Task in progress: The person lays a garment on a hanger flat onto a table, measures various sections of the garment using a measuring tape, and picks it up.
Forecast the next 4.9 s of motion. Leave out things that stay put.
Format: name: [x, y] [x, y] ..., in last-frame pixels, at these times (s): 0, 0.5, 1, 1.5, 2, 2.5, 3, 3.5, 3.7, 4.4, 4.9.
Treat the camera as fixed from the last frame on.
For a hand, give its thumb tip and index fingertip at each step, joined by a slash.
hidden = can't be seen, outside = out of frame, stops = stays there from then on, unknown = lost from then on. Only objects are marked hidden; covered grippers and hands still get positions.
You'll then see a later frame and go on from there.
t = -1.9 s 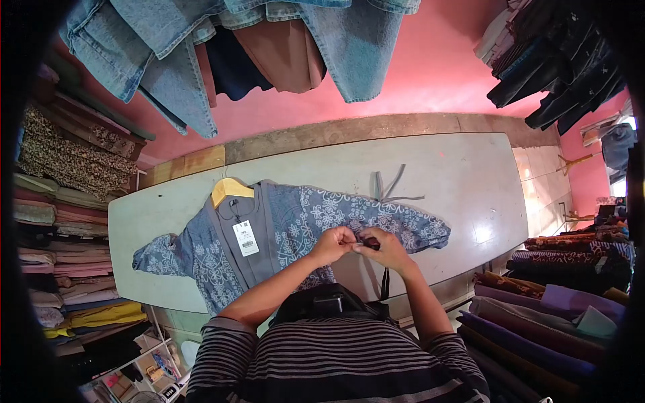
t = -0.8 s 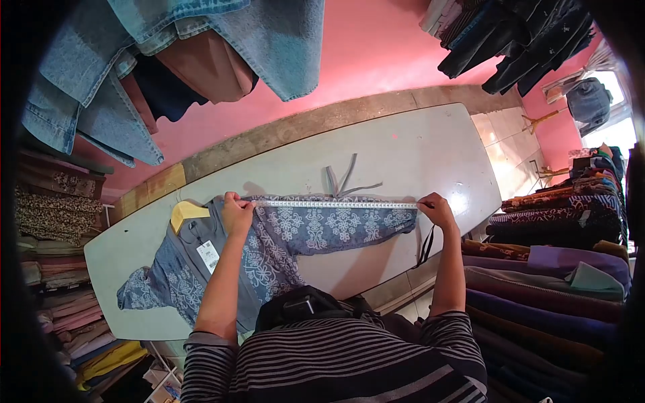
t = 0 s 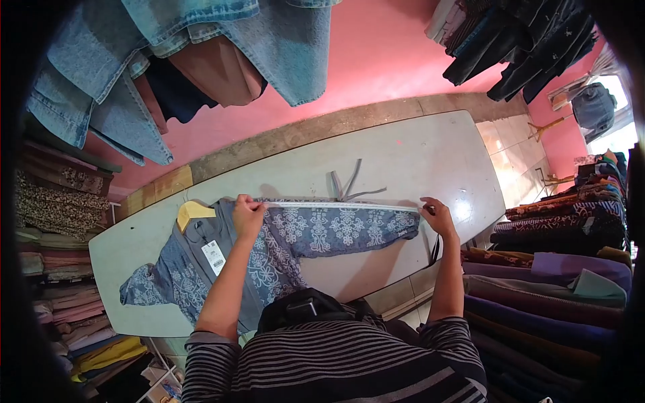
grey-blue embroidered dress on yellow hanger: [247, 277] [237, 275] [229, 279] stops
retractable measuring tape with black strap: [427, 210] [392, 249] [334, 257] [341, 259] [347, 245] [344, 256] [335, 265] [342, 255] [341, 250] [337, 253] [341, 271]
left hand: [262, 204]/[248, 200] [311, 251]/[326, 235] [274, 276]/[274, 256] [288, 278]/[292, 240] [309, 259]/[315, 238] [297, 273]/[309, 256] [310, 266]/[312, 247] [317, 251]/[320, 232] [330, 249]/[331, 241] [329, 230]/[326, 230] [329, 230]/[326, 230]
right hand: [419, 211]/[421, 202] [376, 253]/[385, 225] [326, 267]/[319, 246] [335, 265]/[331, 236] [336, 245]/[341, 228] [334, 258]/[332, 236] [331, 268]/[323, 252] [340, 251]/[335, 245] [339, 250]/[342, 238] [327, 259]/[338, 239] [336, 276]/[337, 261]

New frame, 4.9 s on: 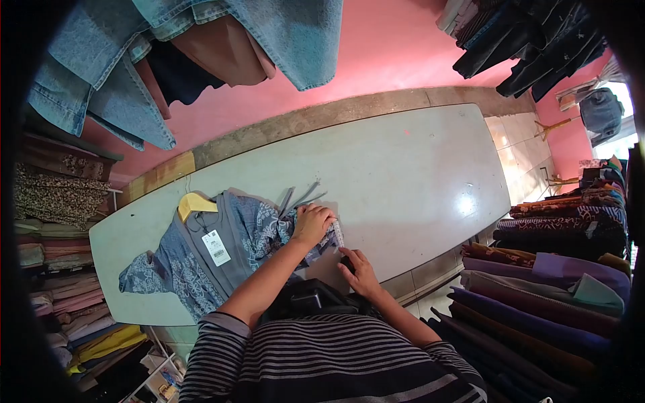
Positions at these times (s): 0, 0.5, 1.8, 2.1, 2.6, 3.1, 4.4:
grey-blue embroidered dress on yellow hanger: [230, 269] [230, 269] [242, 260] [247, 255] [243, 264] [241, 256] [241, 231]
retractable measuring tape with black strap: [346, 261] [346, 259] [399, 279] [363, 302] [332, 312] [355, 219] [313, 178]
left hand: [334, 219]/[331, 218] [334, 218]/[331, 218] [172, 236]/[162, 227] [180, 234]/[170, 225] [167, 265]/[167, 259] [150, 293]/[151, 290] [135, 288]/[135, 288]
right hand: [340, 266]/[342, 251] [340, 264]/[342, 249] [394, 271]/[391, 271] [349, 307]/[357, 297] [328, 304]/[329, 298] [349, 210]/[365, 196] [292, 184]/[307, 159]

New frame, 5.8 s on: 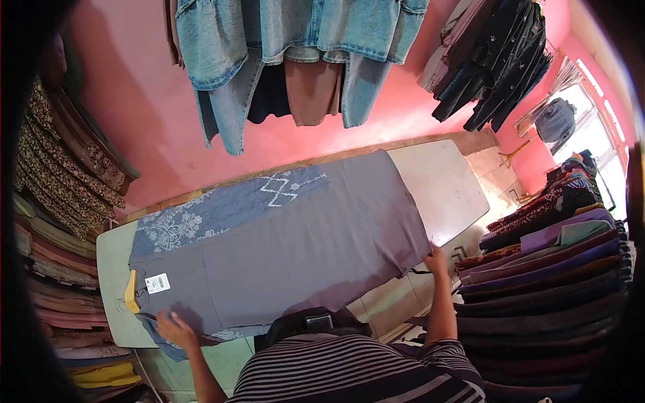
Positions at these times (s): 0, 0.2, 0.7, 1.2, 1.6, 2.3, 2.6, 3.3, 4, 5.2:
grey-blue embroidered dress on yellow hanger: [282, 247] [283, 245] [281, 248] [271, 259] [267, 254] stops
retractable measuring tape with black strap: [432, 257] [418, 255] [408, 214] [411, 204] [378, 235] [365, 253] [359, 259] [202, 283] [193, 261] [241, 230]
left hand: [173, 314]/[159, 311] [224, 320]/[206, 312] [250, 313]/[228, 305] [256, 325]/[235, 319] [192, 366]/[177, 371] [149, 345]/[137, 342] [145, 308]/[132, 301] [196, 284]/[200, 281] [161, 263]/[164, 265] [130, 262]/[130, 268]
right hand: [423, 257]/[430, 243] [411, 259]/[416, 240] [405, 218]/[406, 199] [408, 207]/[407, 194] [375, 238]/[371, 224] [356, 257]/[362, 240] [351, 263]/[357, 245] [194, 289]/[196, 271] [185, 270]/[187, 258] [239, 233]/[247, 227]

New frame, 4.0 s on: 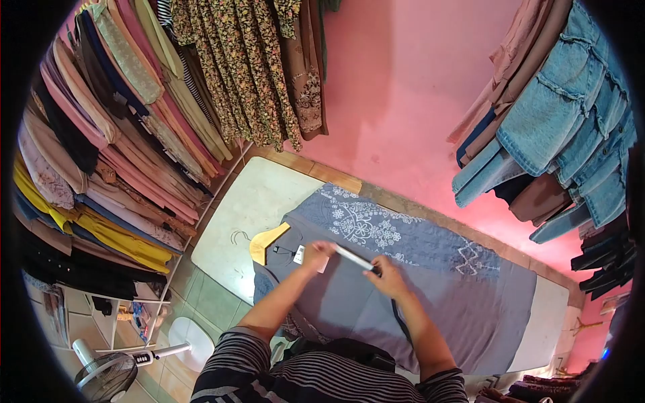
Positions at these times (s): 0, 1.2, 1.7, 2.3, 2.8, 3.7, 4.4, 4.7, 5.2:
retractable measuring tape with black strap: [376, 270] [432, 273] [430, 273] [470, 286] [510, 304] [505, 303] [537, 312] stops
left hand: [335, 245]/[334, 248] [291, 213]/[286, 217] [400, 274]/[395, 256] [415, 279]/[415, 269] [411, 277]/[413, 269] [487, 317]/[489, 300] [486, 308]/[488, 297] stops
right hand: [365, 274]/[373, 265] [423, 272]/[431, 271] [424, 271]/[432, 268] [461, 285]/[463, 283] [501, 304]/[503, 302] [499, 301]/[502, 297] [528, 311]/[528, 309] stops

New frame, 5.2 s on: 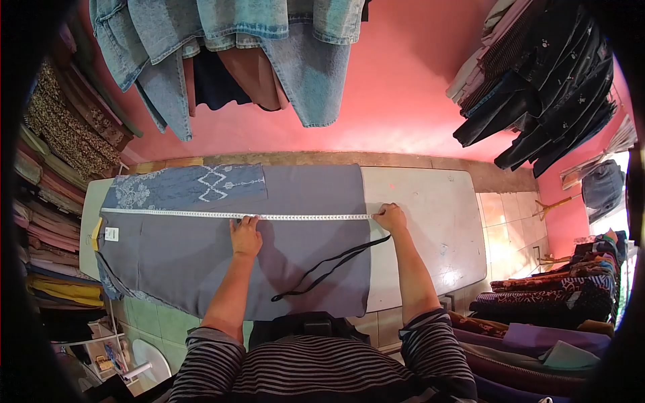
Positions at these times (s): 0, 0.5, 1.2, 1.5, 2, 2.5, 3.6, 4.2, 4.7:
grey-blue embroidered dress on yellow hanger: [227, 238] [227, 238] [227, 238] [227, 238] [227, 238] [227, 238] [227, 238] [227, 238] [211, 222]
retractable measuring tape with black strap: [381, 215] [381, 215] [344, 222] [344, 221] [340, 273] [418, 246] [404, 263] [404, 263] hidden
left hand: [256, 233]/[256, 218] [255, 234]/[255, 218] [255, 253]/[238, 234] [253, 256]/[236, 238] [253, 257]/[236, 238] [252, 256]/[234, 239] [157, 343]/[154, 340] [106, 309]/[105, 307] [105, 265]/[98, 263]
right hand: [373, 217]/[380, 216] [374, 216]/[382, 214] [340, 229]/[347, 217] [340, 228]/[347, 215] [336, 274]/[340, 264] [414, 248]/[419, 241] [277, 260]/[292, 248] [279, 256]/[293, 245] [256, 237]/[272, 223]

